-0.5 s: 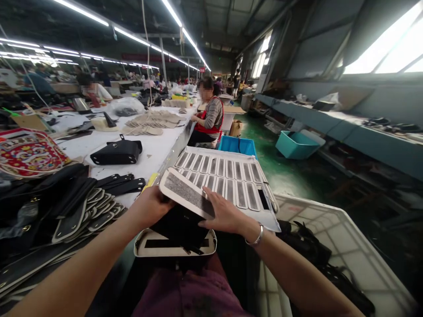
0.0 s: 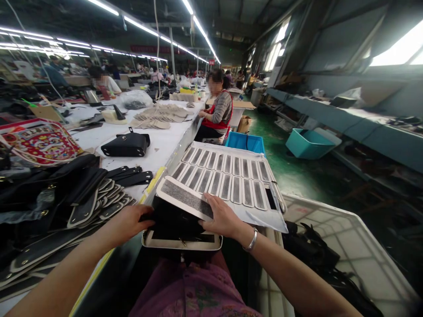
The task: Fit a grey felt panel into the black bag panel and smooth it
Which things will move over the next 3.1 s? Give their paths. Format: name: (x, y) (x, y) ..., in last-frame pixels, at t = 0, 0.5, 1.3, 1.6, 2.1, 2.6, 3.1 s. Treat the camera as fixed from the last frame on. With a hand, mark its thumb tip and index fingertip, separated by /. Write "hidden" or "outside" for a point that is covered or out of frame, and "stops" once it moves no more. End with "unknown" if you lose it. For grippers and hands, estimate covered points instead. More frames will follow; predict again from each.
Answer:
grey felt panel with cream border: (186, 199) (185, 222) (177, 235) (171, 233) (171, 233) (185, 234) (184, 236)
black bag with cream trim: (182, 243) (185, 247) (177, 247) (171, 244) (170, 246) (180, 242) (180, 242)
left hand: (153, 219)/(153, 217) (157, 231)/(157, 226) (148, 231)/(151, 225) (144, 228)/(146, 221) (143, 230)/(149, 217) (185, 233)/(181, 232) (184, 240)/(202, 238)
right hand: (200, 223)/(202, 195) (207, 235)/(194, 214) (200, 256)/(186, 231) (194, 253)/(184, 231) (189, 250)/(182, 230) (190, 242)/(185, 216) (219, 240)/(212, 233)

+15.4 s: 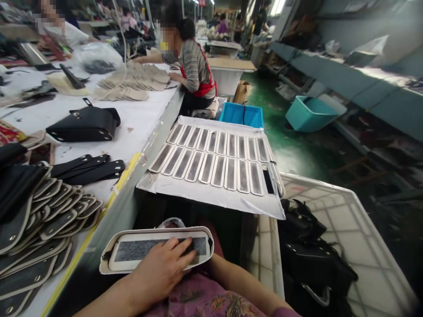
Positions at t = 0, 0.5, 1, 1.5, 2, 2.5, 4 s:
black bag with cream trim: (157, 254) (156, 255) (161, 253) (159, 263) (162, 256) (160, 254) (164, 253)
left hand: (186, 267)/(196, 254) (186, 264)/(196, 253) (187, 272)/(191, 255) (110, 243)/(100, 260) (111, 242)/(107, 255) (104, 237)/(109, 256) (109, 252)/(103, 262)

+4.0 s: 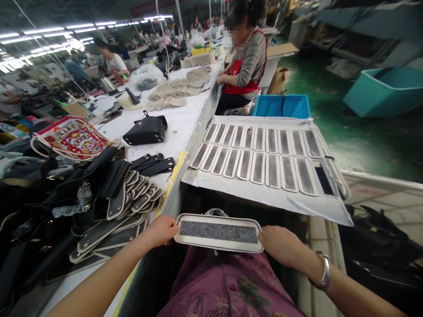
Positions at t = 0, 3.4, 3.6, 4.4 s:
grey felt panel with cream border: (219, 232) (207, 233) (213, 232) (214, 232)
black bag with cream trim: (219, 238) (208, 237) (213, 236) (214, 237)
left hand: (176, 230)/(173, 236) (246, 268)/(246, 240) (229, 254)/(234, 228) (180, 223)/(174, 229)
right hand: (265, 239)/(263, 246) (251, 234)/(264, 243) (248, 234)/(264, 245) (254, 236)/(267, 246)

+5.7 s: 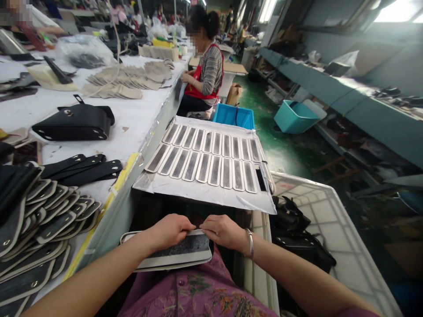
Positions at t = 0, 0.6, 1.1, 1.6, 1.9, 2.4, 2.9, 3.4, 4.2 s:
grey felt panel with cream border: (173, 250) (167, 247) (168, 247) (162, 246) (160, 245) (167, 244) (163, 248) stops
black bag with cream trim: (172, 254) (167, 251) (168, 250) (162, 249) (160, 248) (167, 243) (163, 251) (163, 251) (164, 256)
left hand: (186, 234)/(196, 234) (182, 237)/(195, 228) (162, 239)/(177, 233) (140, 237)/(150, 241) (125, 237)/(137, 240) (121, 242)/(140, 234) (182, 266)/(187, 261) (185, 256)/(185, 263) (157, 262)/(156, 264)
right hand: (202, 230)/(199, 233) (198, 232)/(199, 229) (177, 233)/(173, 232) (158, 231)/(153, 232) (142, 233)/(137, 234) (160, 230)/(153, 231) (205, 264)/(204, 254) (207, 256)/(206, 264) (194, 275)/(185, 259)

